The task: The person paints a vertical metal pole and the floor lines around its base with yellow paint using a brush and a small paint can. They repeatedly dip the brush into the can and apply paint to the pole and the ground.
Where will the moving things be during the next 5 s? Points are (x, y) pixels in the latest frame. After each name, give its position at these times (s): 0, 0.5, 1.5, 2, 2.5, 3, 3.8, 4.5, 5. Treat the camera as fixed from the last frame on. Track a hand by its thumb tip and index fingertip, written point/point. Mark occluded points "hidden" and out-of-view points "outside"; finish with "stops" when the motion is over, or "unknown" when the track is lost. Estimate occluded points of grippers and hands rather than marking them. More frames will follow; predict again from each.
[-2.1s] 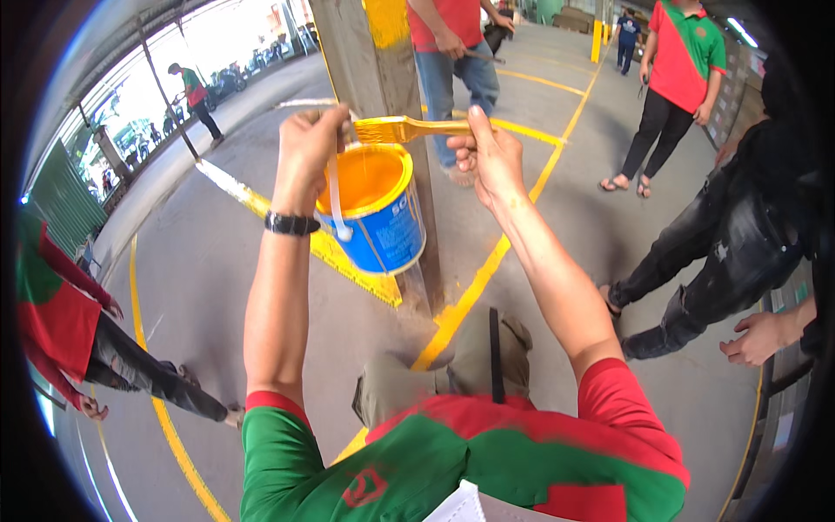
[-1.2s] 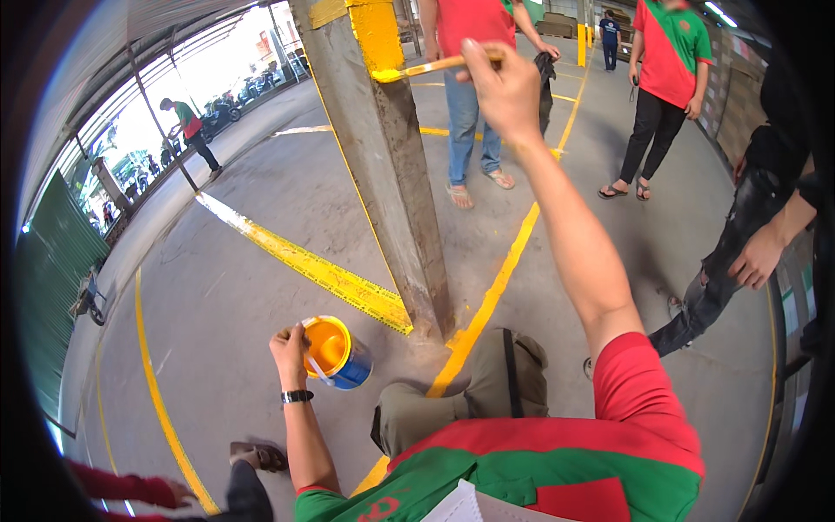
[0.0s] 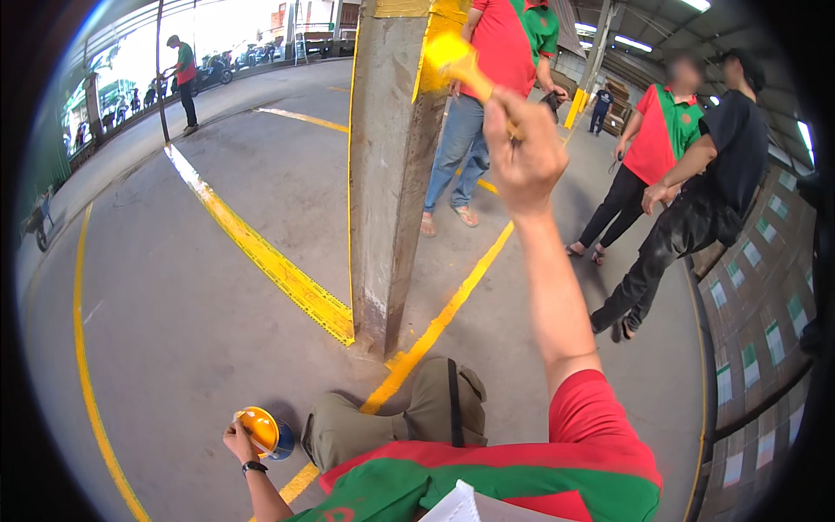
wooden-handled paintbrush: (474, 81) (449, 43) (431, 118) (465, 47) (509, 32) (501, 53) (471, 162) (464, 159) (465, 177)
left hand: (236, 419)/(244, 426) (235, 422)/(242, 425) (250, 405)/(249, 410) (236, 425)/(234, 429) (235, 429)/(230, 431) stops
right hand: (484, 108)/(496, 101) (454, 76)/(462, 63) (420, 150)/(444, 149) (466, 71)/(475, 63) (525, 48)/(527, 45) (534, 65)/(523, 65) (500, 168)/(489, 171) (490, 141)/(486, 152) (491, 179)/(480, 184)

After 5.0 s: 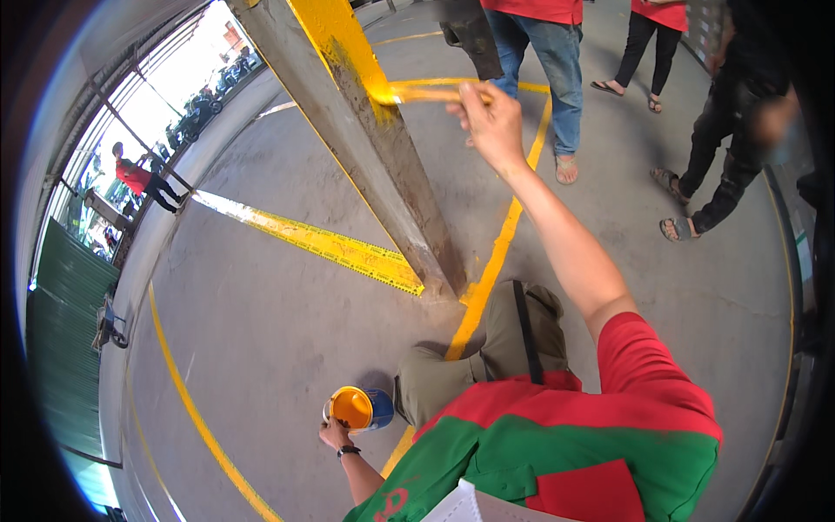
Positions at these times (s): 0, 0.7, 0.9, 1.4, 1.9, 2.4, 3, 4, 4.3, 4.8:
blue can of yellow paint: (360, 408) (362, 405) (362, 406) (358, 408) (324, 363) (382, 301) (395, 259) (377, 254) (355, 311) (343, 379)
wooden-handled paintbrush: (432, 94) (414, 69) (418, 141) (417, 28) (425, 170) (374, 277) (418, 201) (403, 55) (443, 190) (432, 197)
left hand: (331, 417)/(331, 416) (339, 414)/(338, 416) (340, 408)/(337, 411) (323, 399)/(329, 403) (279, 351)/(290, 361) (335, 258)/(348, 263) (346, 182)/(362, 191) (302, 191)/(315, 200) (299, 279)/(310, 287) (308, 368)/(318, 372)
right hand: (460, 84)/(455, 93) (438, 77)/(434, 65) (448, 145)/(444, 137) (449, 38)/(452, 31) (439, 159)/(441, 151) (363, 275)/(366, 263) (423, 187)/(424, 183) (436, 51)/(436, 52) (458, 178)/(459, 178) outside

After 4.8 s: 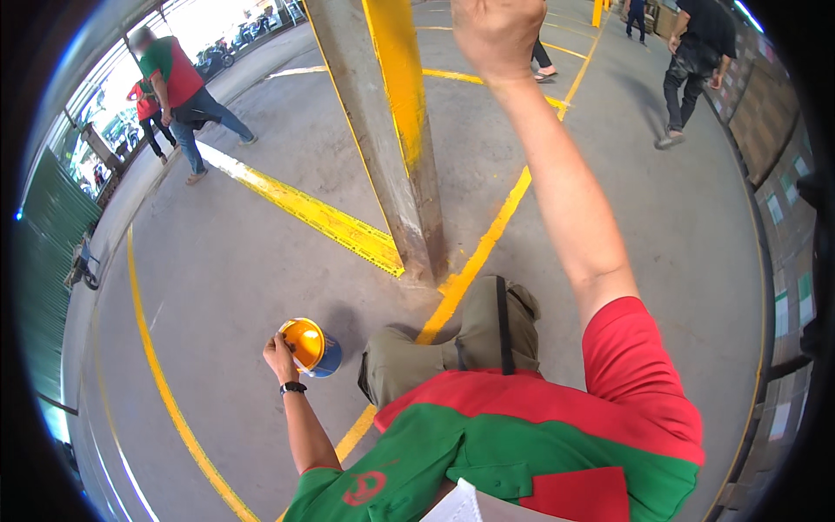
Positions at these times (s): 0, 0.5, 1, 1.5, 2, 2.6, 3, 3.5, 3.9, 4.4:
blue can of yellow paint: (311, 348) (324, 375) (325, 376) (322, 377) (322, 377) (322, 378) (323, 379) (322, 376) (288, 354) (301, 325)
wooden-handled paintbrush: (440, 174) (427, 178) outside (435, 153) (445, 72) outside (474, 116) outside (464, 10) (483, 15)
left hand: (276, 332)/(286, 337) (290, 364)/(302, 368) (291, 366)/(302, 369) (288, 367)/(299, 373) (286, 366)/(294, 369) (290, 368)/(296, 373) (289, 368)/(295, 373) (286, 364)/(293, 370) (242, 336)/(251, 343) (233, 299)/(243, 308)
right hand: outside (428, 188)/(428, 171) (432, 6)/outside (437, 156)/(441, 151) (473, 82)/(471, 75) outside (497, 104)/(490, 109) outside (479, 9)/(477, 8) (506, 23)/(502, 17)

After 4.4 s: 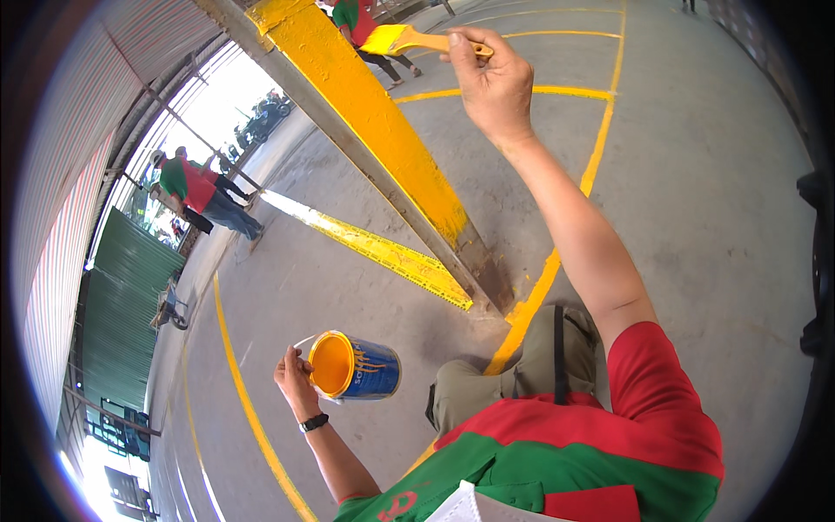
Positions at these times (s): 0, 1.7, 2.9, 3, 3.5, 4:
blue can of yellow paint: (354, 367) (413, 330) (409, 330) (410, 329) (440, 327) (440, 300)
wooden-handled paintbrush: (425, 42) (485, 216) (450, 237) (427, 281) (453, 303) (467, 253)
left hand: (288, 346)/(300, 353) (339, 304)/(352, 313) (353, 292)/(367, 300) (364, 288)/(377, 296) (413, 272)/(423, 283) (403, 236)/(415, 248)
right hand: (450, 40)/(450, 34) (500, 208)/(501, 208) (468, 216)/(464, 214) (428, 265)/(429, 259) (444, 305)/(451, 295) (473, 238)/(479, 233)

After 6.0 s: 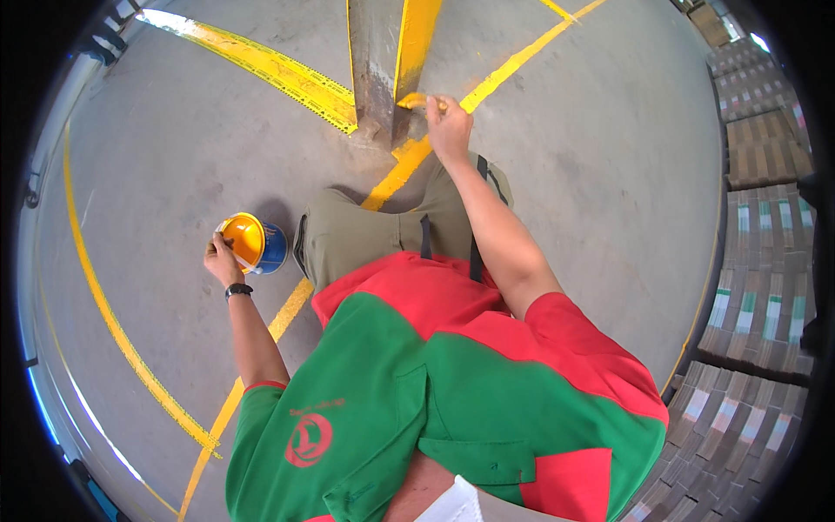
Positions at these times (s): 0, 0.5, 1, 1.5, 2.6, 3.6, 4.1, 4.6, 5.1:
blue can of yellow paint: (253, 244) (256, 243) (257, 241) (268, 202) (342, 174) (365, 163) (377, 155) (372, 147) (359, 152)
wooden-handled paintbrush: (421, 100) (429, 95) (427, 92) (422, 135) (407, 141) (368, 145) (378, 145) (406, 135) (438, 97)
left hand: (215, 232)/(226, 236) (221, 234)/(230, 239) (223, 234)/(231, 237) (222, 193)/(227, 195) (308, 159)/(313, 165) (344, 137)/(348, 144) (358, 128)/(362, 136) (355, 122)/(361, 130) (334, 131)/(340, 136)
right hand: (431, 98)/(436, 96) (445, 85)/(446, 88) (441, 81)/(443, 84) (430, 127)/(432, 127) (413, 130)/(413, 132) (372, 139)/(371, 135) (381, 140)/(382, 136) (425, 131)/(419, 129) (456, 104)/(451, 101)

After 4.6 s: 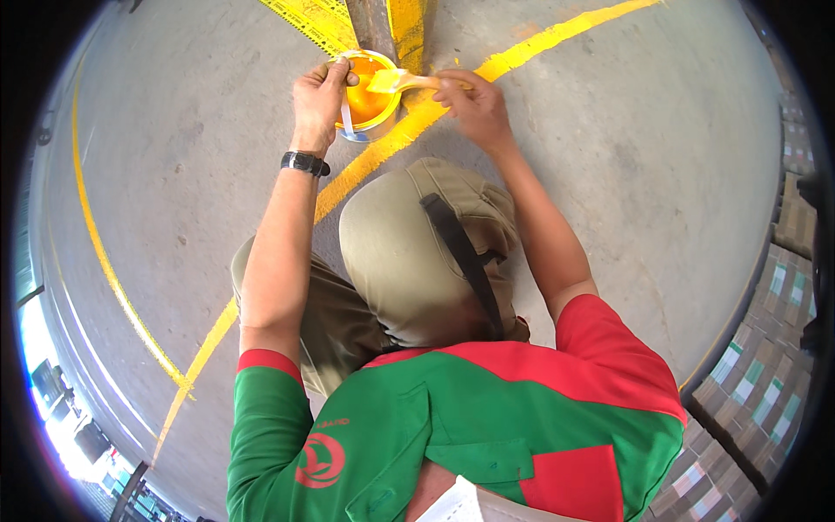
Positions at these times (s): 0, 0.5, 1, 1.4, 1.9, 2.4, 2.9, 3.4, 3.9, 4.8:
blue can of yellow paint: (365, 94) (349, 99) (332, 111) stops
wooden-handled paintbrush: (416, 82) (467, 34) (456, 46) (429, 78) (432, 82) (426, 88) (479, 29) (406, 86) (403, 54) outside
left hand: (344, 60)/(354, 70) (315, 70)/(325, 76) (296, 82)/(305, 88) (297, 80)/(306, 85) (302, 80)/(311, 85) (301, 79)/(310, 85) (301, 78)/(311, 85) (298, 78)/(310, 85) (304, 73)/(314, 81) (302, 81)/(312, 90)
right hand: (444, 82)/(439, 76) (494, 50)/(489, 44) (474, 55)/(470, 53) (443, 74)/(444, 78) (442, 77)/(443, 79) (438, 79)/(441, 79) (501, 46)/(495, 40) (417, 92)/(410, 79) (419, 66)/(405, 54) outside

